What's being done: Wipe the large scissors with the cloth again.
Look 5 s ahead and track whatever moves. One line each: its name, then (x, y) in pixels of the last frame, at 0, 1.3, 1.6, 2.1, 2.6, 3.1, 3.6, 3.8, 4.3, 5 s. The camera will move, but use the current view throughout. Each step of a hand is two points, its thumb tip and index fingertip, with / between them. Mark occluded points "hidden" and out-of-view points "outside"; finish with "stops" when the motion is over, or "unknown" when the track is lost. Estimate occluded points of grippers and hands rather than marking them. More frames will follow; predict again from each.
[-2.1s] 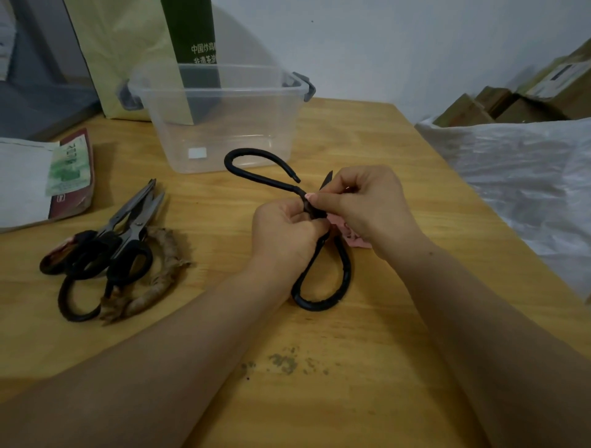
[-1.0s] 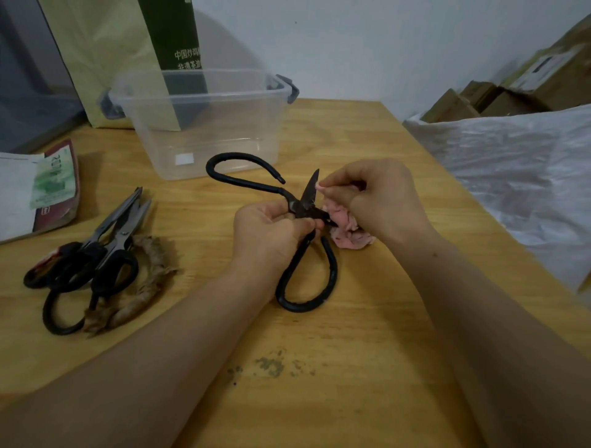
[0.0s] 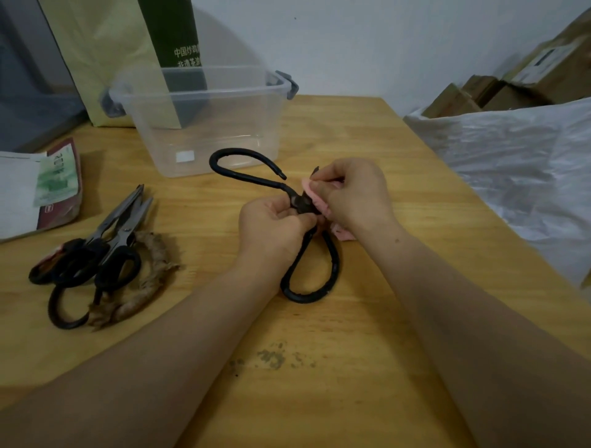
pink cloth: (331, 216) (345, 222) (347, 225) (347, 229) (347, 230) (344, 228) (338, 229) (330, 225) (385, 205) (384, 204)
right hand: (311, 176)/(305, 179) (312, 183)/(313, 182) (313, 197)/(312, 196) (314, 201)/(313, 201) (312, 206)/(309, 204) (303, 191)/(302, 195) (296, 201)/(301, 199) (297, 192)/(300, 197) (313, 177)/(306, 188) (296, 177)/(299, 184)

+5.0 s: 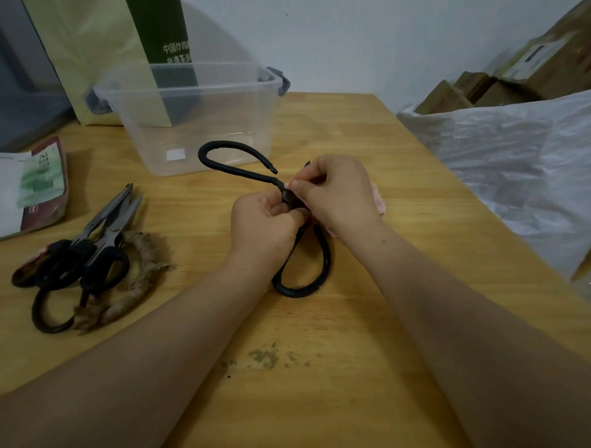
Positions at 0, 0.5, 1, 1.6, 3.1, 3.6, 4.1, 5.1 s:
large black loop-handled scissors: (292, 198) (297, 196) (297, 198) (287, 197) (289, 180) (290, 180) (286, 189) (282, 187)
pink cloth: (378, 200) (332, 221) (338, 218) (331, 226) (338, 215) (339, 214) (331, 219) (335, 219)
left hand: (309, 215)/(313, 194) (309, 214)/(313, 194) (309, 219)/(312, 200) (302, 217)/(305, 199) (292, 187)/(298, 176) (296, 183)/(304, 175) (294, 195)/(301, 190) (287, 192)/(293, 186)
right hand: (288, 175)/(291, 181) (294, 174)/(298, 180) (308, 176)/(301, 187) (298, 204)/(295, 210) (312, 184)/(308, 187) (312, 184)/(303, 184) (302, 193)/(302, 198) (304, 202)/(305, 196)

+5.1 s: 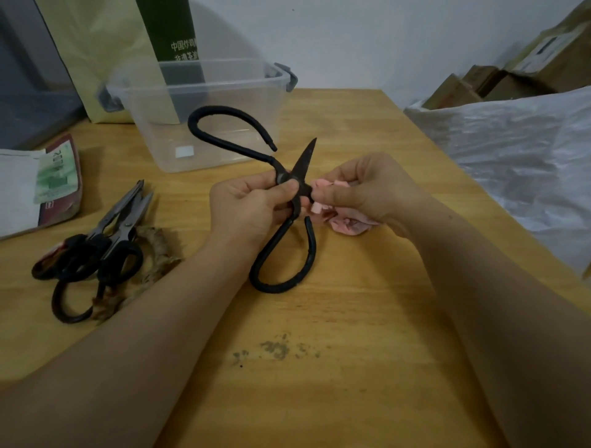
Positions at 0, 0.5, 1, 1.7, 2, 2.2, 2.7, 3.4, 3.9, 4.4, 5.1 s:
large black loop-handled scissors: (291, 182) (284, 176) (285, 175) (287, 179) (293, 190) (294, 193) (292, 193) (293, 189) (292, 190) (295, 194) (295, 195)
pink cloth: (343, 214) (342, 211) (344, 211) (370, 183) (333, 209) (331, 210) (335, 211) (333, 212) (320, 206) (321, 201) (320, 179)
left hand: (296, 187)/(301, 181) (291, 181)/(294, 177) (290, 178)/(292, 174) (293, 185)/(297, 185) (302, 216)/(310, 194) (304, 216)/(312, 196) (302, 216)/(310, 199) (308, 210)/(314, 191) (308, 210)/(314, 188) (309, 214)/(314, 194) (310, 213)/(316, 193)
right hand: (312, 197)/(312, 191) (315, 192)/(315, 187) (318, 186)/(318, 186) (367, 129)/(353, 109) (303, 180)/(305, 177) (298, 173)/(296, 178) (298, 177)/(296, 183) (298, 179)/(299, 179) (290, 181)/(292, 181) (295, 180)/(307, 185) (296, 175)/(291, 180)

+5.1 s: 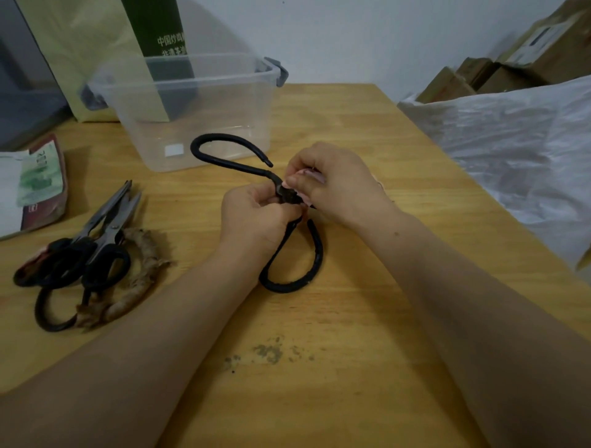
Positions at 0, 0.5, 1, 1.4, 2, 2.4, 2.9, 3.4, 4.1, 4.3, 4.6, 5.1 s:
large black loop-handled scissors: (287, 193) (284, 194) (285, 193) (287, 192) (290, 193) (293, 187) (301, 185) (296, 185) (296, 171) (298, 173) (307, 176) (301, 177)
pink cloth: (312, 176) (319, 208) (320, 213) (305, 178) (350, 218) (350, 209) (342, 200) (344, 211) (345, 199) (346, 202) (356, 189) (349, 201)
left hand: (303, 212)/(308, 191) (302, 216)/(305, 197) (302, 216)/(306, 196) (304, 212)/(306, 195) (304, 214)/(307, 195) (306, 209)/(309, 188) (312, 202)/(320, 188) (308, 201)/(318, 184) (303, 187)/(308, 167) (306, 189)/(311, 166) (313, 193)/(320, 173) (308, 193)/(315, 171)
right hand: (287, 173)/(283, 178) (293, 189)/(292, 193) (306, 198)/(295, 201) (289, 178)/(284, 182) (330, 190)/(317, 201) (317, 167)/(313, 170) (315, 151)/(313, 149) (303, 170)/(305, 168) (312, 169)/(308, 165) (312, 173)/(309, 166) (328, 144)/(325, 142) (311, 166)/(311, 162)

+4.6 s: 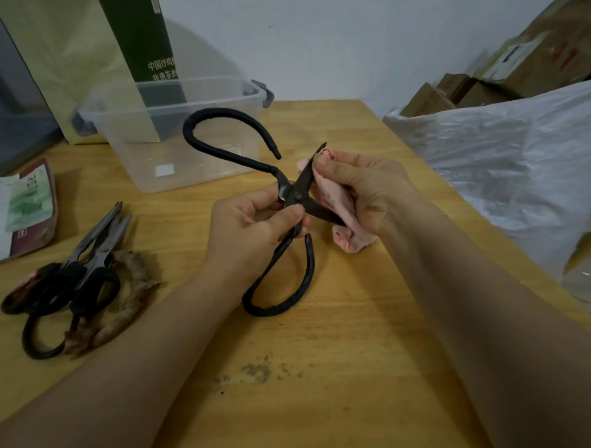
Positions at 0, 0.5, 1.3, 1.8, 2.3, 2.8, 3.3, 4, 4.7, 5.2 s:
large black loop-handled scissors: (294, 195) (287, 196) (294, 202) (301, 208) (294, 205) (293, 202) (282, 203) (276, 207) (277, 208) (275, 212)
pink cloth: (342, 205) (335, 217) (337, 210) (343, 207) (336, 212) (359, 198) (319, 217) (306, 226) (317, 226) (295, 226)
left hand: (300, 211)/(306, 191) (295, 211)/(301, 190) (302, 219)/(312, 205) (307, 226)/(316, 213) (301, 221)/(310, 208) (301, 219)/(307, 205) (291, 222)/(298, 203) (286, 229)/(296, 206) (287, 233)/(299, 213) (285, 235)/(293, 218)
right hand: (312, 164)/(311, 161) (297, 185)/(298, 180) (306, 166)/(310, 167) (317, 163)/(320, 171) (300, 173)/(305, 181) (358, 142)/(365, 148) (290, 183)/(294, 184) (268, 207)/(271, 204) (278, 192)/(281, 198) (273, 206)/(271, 211)

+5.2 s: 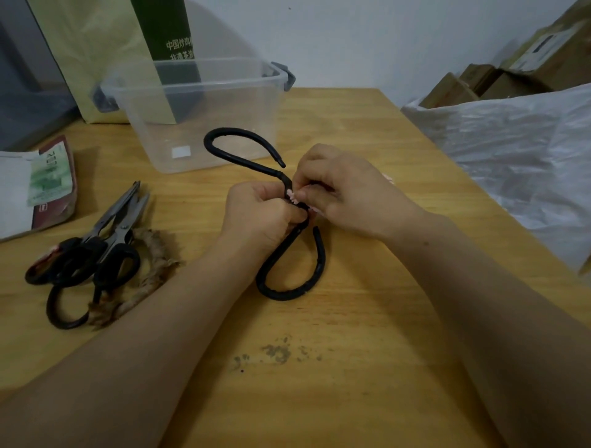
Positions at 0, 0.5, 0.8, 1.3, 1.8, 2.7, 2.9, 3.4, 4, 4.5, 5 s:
large black loop-handled scissors: (295, 197) (297, 191) (294, 193) (296, 195) (306, 191) (286, 186) (288, 187) (289, 190) stops
pink cloth: (314, 212) (354, 211) (337, 224) (335, 218) (341, 200) (390, 187) (385, 181) (320, 210) (336, 222) stops
left hand: (304, 220)/(313, 203) (302, 219)/(313, 197) (302, 220)/(313, 201) (306, 219)/(317, 195) (315, 219)/(325, 193) (294, 210)/(298, 194) (295, 210)/(301, 192) (301, 212)/(314, 193) (304, 217)/(313, 199) stops
right hand: (293, 190)/(290, 195) (313, 166)/(316, 167) (297, 196)/(304, 204) (293, 195)/(291, 184) (320, 153)/(322, 158) (392, 115)/(400, 126) (366, 129)/(369, 122) (287, 180)/(284, 182) (300, 197)/(297, 197) (297, 200)/(296, 197) (298, 187)/(302, 188)

